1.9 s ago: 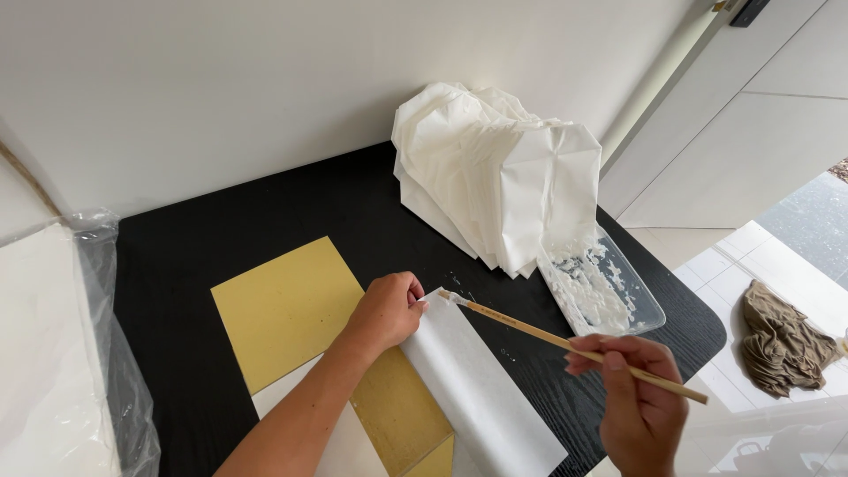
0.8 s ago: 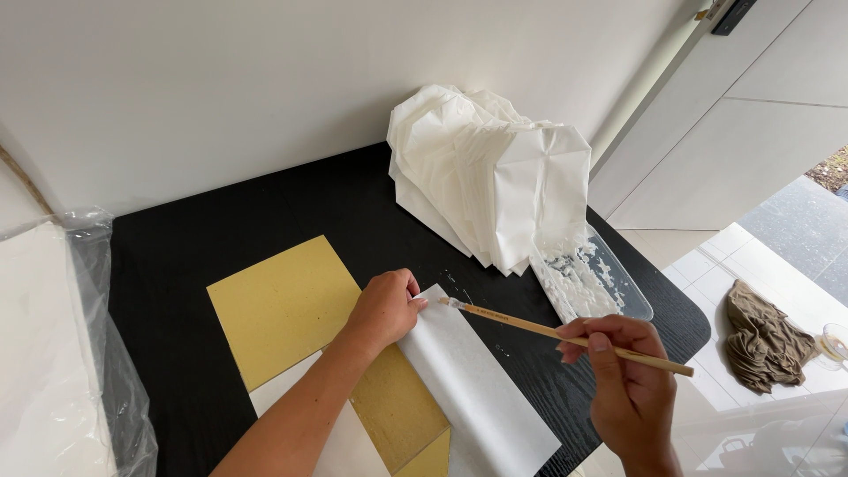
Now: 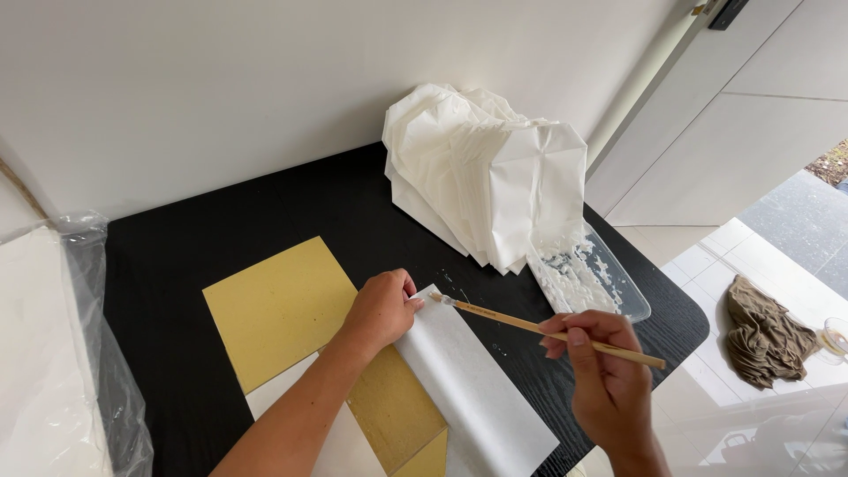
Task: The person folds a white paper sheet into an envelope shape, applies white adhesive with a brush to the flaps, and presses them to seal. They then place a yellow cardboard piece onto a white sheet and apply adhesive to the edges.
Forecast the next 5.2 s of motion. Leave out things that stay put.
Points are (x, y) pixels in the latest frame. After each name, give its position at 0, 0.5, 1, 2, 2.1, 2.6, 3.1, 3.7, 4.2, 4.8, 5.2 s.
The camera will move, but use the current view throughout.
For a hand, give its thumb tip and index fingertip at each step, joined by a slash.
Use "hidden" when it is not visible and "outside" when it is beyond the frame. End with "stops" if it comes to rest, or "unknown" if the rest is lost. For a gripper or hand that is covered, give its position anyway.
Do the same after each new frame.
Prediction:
wooden glue brush: (547, 331) (557, 332) (598, 364) (658, 436) (676, 454) outside (665, 447) (646, 461) outside (668, 467) (753, 438)
right hand: (576, 333)/(567, 325) (586, 336)/(578, 326) (628, 366)/(621, 357) (692, 437)/(683, 425) (714, 460)/(707, 443) outside (683, 462)/(688, 464) (659, 466)/outside outside (685, 475)/outside outside

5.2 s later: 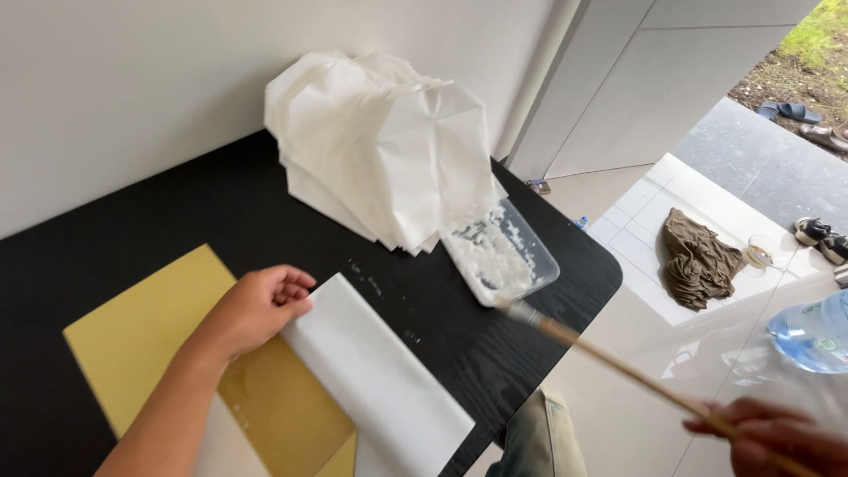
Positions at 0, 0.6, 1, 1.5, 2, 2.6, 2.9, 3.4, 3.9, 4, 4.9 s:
wooden glue brush: (656, 388) (615, 296) (630, 291) (625, 289) (584, 367) (577, 431) (619, 465) (580, 444) (577, 443) (561, 439) outside
folded white paper sheet: (371, 382) (354, 354) (354, 352) (360, 356) (378, 383) stops
left hand: (307, 303)/(313, 291) (302, 304)/(312, 295) (305, 303)/(313, 293) (312, 305)/(313, 291) (337, 339)/(322, 287) (343, 339)/(324, 280) (346, 340)/(325, 279) (346, 340)/(322, 274) (344, 341)/(309, 257) (345, 341)/(308, 255) (344, 339)/(300, 247)
right hand: (742, 444)/(734, 445) (615, 296)/(619, 292) (641, 288)/(648, 289) (647, 287)/(656, 286) (614, 367)/(618, 370) (588, 438)/(585, 439) outside (594, 461)/(606, 468) (593, 458)/(598, 464) (576, 455)/(581, 456) outside/(617, 467)

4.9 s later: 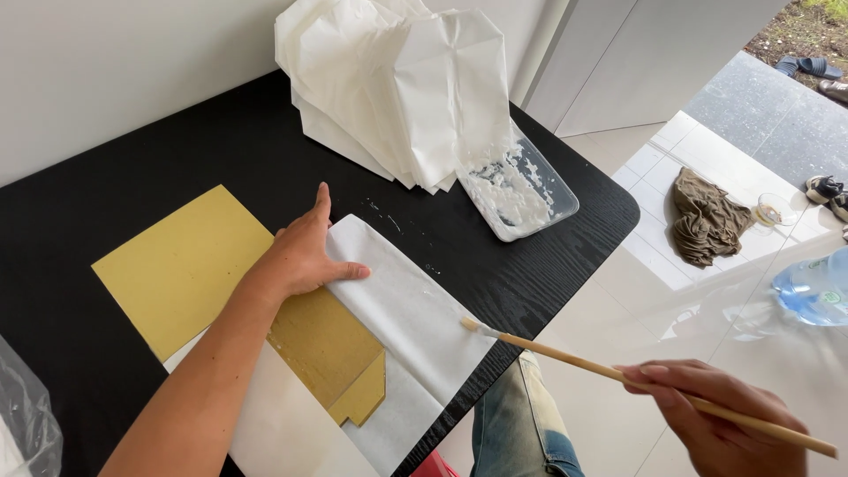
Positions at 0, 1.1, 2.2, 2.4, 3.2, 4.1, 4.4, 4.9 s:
wooden glue brush: (647, 386) (672, 384) (643, 383) (659, 392) (623, 363) (635, 346) (535, 291) (611, 342)
right hand: (650, 385)/(642, 372) (733, 388)/(719, 376) (647, 374)/(637, 370) (684, 393)/(664, 387) (632, 354)/(614, 348) (672, 341)/(654, 333) (537, 300)/(531, 285) (638, 342)/(617, 333)

